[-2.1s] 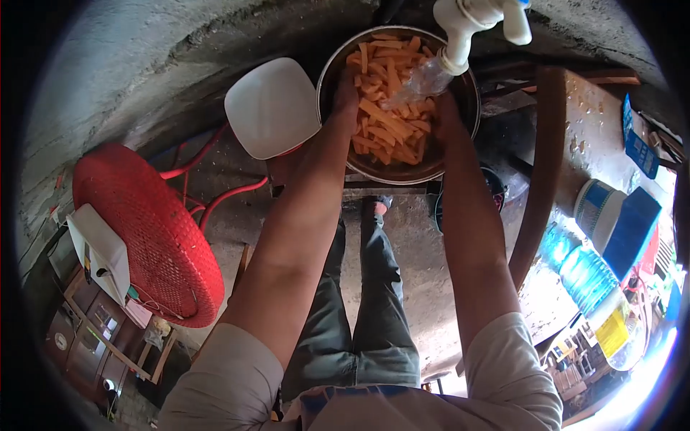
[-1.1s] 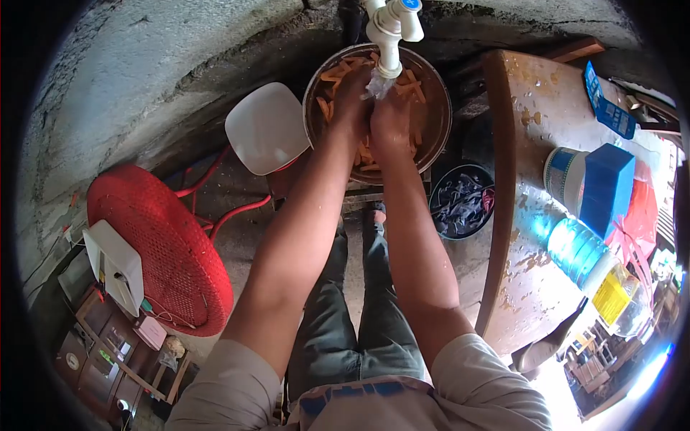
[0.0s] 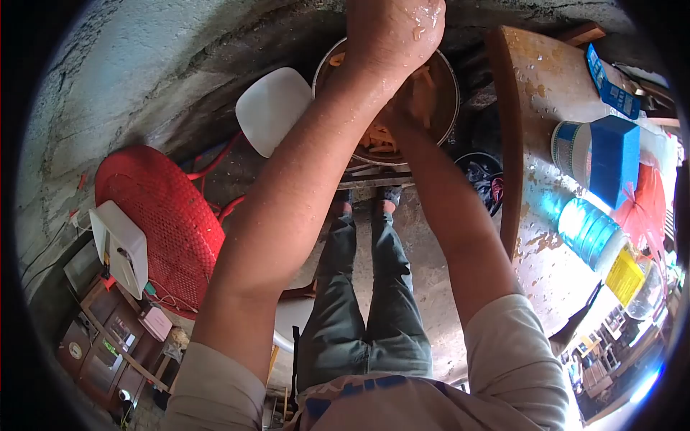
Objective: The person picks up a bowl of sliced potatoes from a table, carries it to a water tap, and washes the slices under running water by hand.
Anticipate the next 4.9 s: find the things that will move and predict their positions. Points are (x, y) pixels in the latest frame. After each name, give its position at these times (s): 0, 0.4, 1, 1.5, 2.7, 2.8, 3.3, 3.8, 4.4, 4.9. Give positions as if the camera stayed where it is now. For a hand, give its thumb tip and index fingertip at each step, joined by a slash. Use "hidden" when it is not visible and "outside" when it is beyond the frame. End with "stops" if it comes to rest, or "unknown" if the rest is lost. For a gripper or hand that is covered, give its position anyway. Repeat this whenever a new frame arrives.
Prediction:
round metal bowl: (388, 101) (388, 101) (388, 101) (388, 101) (386, 98) (384, 98) (381, 109) (391, 109) (400, 106) (403, 104)
pile of orange potato slices: (390, 113) (396, 95) (417, 100) (394, 98) (380, 96) (378, 98) (378, 109) (395, 106) (403, 103) (410, 103)
left hand: outside (366, 49)/(358, 40) outside (408, 8)/outside (336, 74)/(307, 53) (330, 109)/(309, 93) (347, 138)/(343, 127) (372, 137)/(362, 110) (393, 129)/(355, 95) (397, 132)/(365, 92)
right hand: (362, 101)/(377, 69) (359, 105)/(378, 81) (397, 80)/(381, 76) (384, 87)/(380, 82) (439, 117)/(464, 111) (447, 104)/(464, 95) (416, 96)/(429, 76) (410, 87)/(426, 71) (421, 82)/(424, 73) (426, 81)/(431, 65)

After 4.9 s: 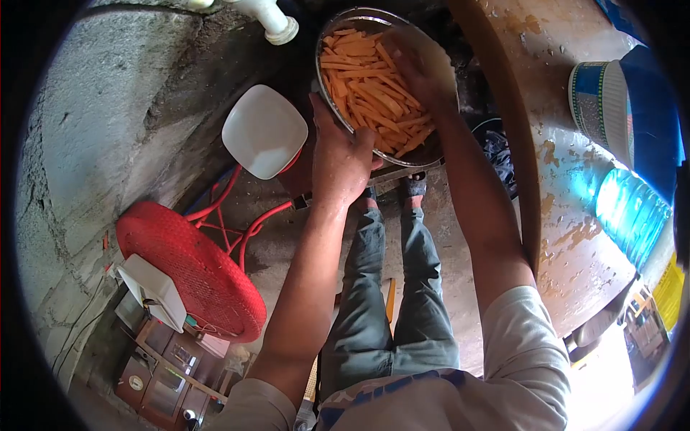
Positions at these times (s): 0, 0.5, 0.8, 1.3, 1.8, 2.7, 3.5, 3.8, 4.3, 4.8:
round metal bowl: (387, 87) (394, 82) (396, 82) (398, 78) (400, 74) (400, 72) (396, 76) (393, 67) (399, 66) (403, 67)
pile of orange potato slices: (372, 92) (380, 88) (384, 86) (390, 80) (397, 71) (422, 71) (386, 75) (408, 60) (425, 65) hidden
left hand: (365, 131)/(320, 95) (374, 126)/(320, 86) (380, 121)/(322, 85) (396, 117)/(333, 78) (406, 104)/(344, 57) (432, 113)/(380, 54) (379, 105)/(326, 57) (411, 97)/(362, 42) (433, 106)/(385, 47) (440, 102)/(412, 68)
right hand: (396, 56)/(400, 35) (386, 64)/(399, 37) (389, 62)/(401, 36) (393, 57)/(403, 37) (401, 50)/(405, 34) (384, 74)/(380, 47) (400, 56)/(414, 31) (410, 52)/(423, 28) (422, 51)/(383, 28) (380, 88)/(370, 43)

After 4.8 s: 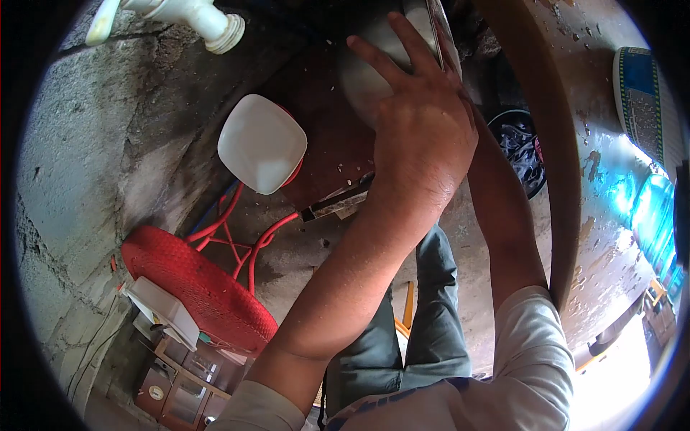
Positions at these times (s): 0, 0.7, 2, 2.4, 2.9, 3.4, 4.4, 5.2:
round metal bowl: (401, 59) (406, 58) (347, 89) (336, 99) (341, 104) stops
pile of orange potato slices: hidden hidden (336, 88) (313, 100) (317, 107) (303, 106) (293, 120) (325, 126)
white tap handle with blue cap: (102, 20) (102, 20) (102, 20) outside hidden hidden hidden outside
left hand: (450, 100)/(413, 59) (464, 101)/(427, 45) (288, 154)/(267, 124) (303, 179)/(282, 157) (302, 180)/(273, 164) (326, 71)/(351, 64) (48, 177)/(80, 97) unknown
right hand: (375, 88)/(357, 34) (413, 67)/(409, 20) (232, 30)/outside (98, 26)/outside (216, 40)/(237, 12) (332, 72)/(346, 75) (346, 70)/(348, 70) (344, 86)/(346, 87)

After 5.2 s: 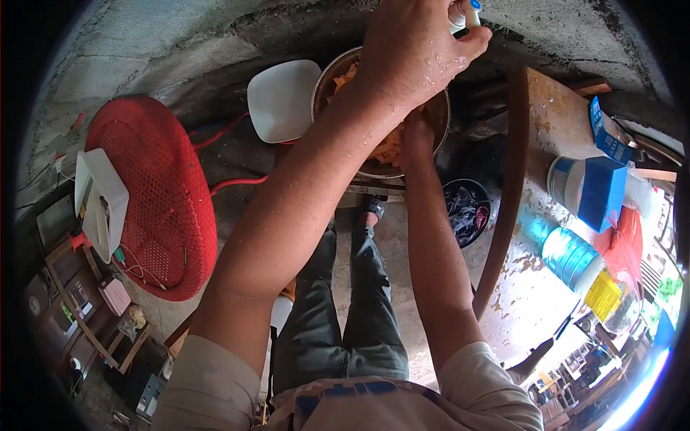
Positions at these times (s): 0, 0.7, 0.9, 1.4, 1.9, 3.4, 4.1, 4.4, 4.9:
pile of orange potato slices: (377, 119) (380, 111) (378, 104) (380, 109) (375, 101) (378, 109) (373, 105) (378, 112) (374, 104)
left hand: (485, 29)/outside (364, 90)/(356, 91) (372, 96)/(371, 96) (344, 83)/(346, 91) (382, 96)/(375, 90) (341, 76)/(355, 84) (349, 99)/(349, 101) (338, 91)/(359, 95) (352, 95)/(371, 91)
right hand: (412, 104)/(403, 105) (404, 88)/(397, 98) (399, 94)/(402, 94) (400, 90)/(393, 97) (403, 90)/(403, 91) (393, 63)/(392, 75) (417, 98)/(411, 105) (414, 94)/(404, 104) (416, 98)/(405, 97)

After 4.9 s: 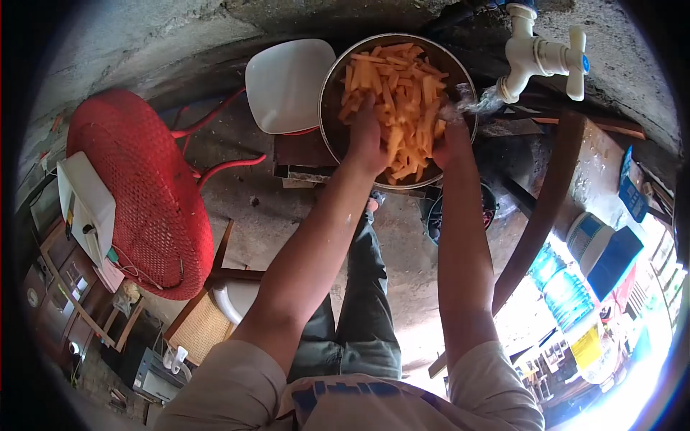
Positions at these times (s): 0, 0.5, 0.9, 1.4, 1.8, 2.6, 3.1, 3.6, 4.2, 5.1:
single orange potato slice: hidden hidden hidden hidden hidden hidden hidden (426, 133) (464, 413) hidden
left hand: (372, 95)/(395, 91) (367, 75)/(390, 79) (355, 80)/(360, 86) (358, 88)/(383, 96) (365, 96)/(386, 91) (393, 99)/(381, 80) (377, 115)/(369, 90) (386, 128)/(385, 120) (368, 126)/(365, 123) (386, 97)/(369, 75)
right hand: (444, 105)/(430, 98) (476, 100)/(452, 88) (441, 108)/(439, 108) (436, 99)/(416, 96) (454, 105)/(434, 95) (422, 102)/(439, 83) (431, 121)/(430, 109) (427, 139)/(428, 135) (497, 387)/(476, 395) (448, 112)/(452, 103)

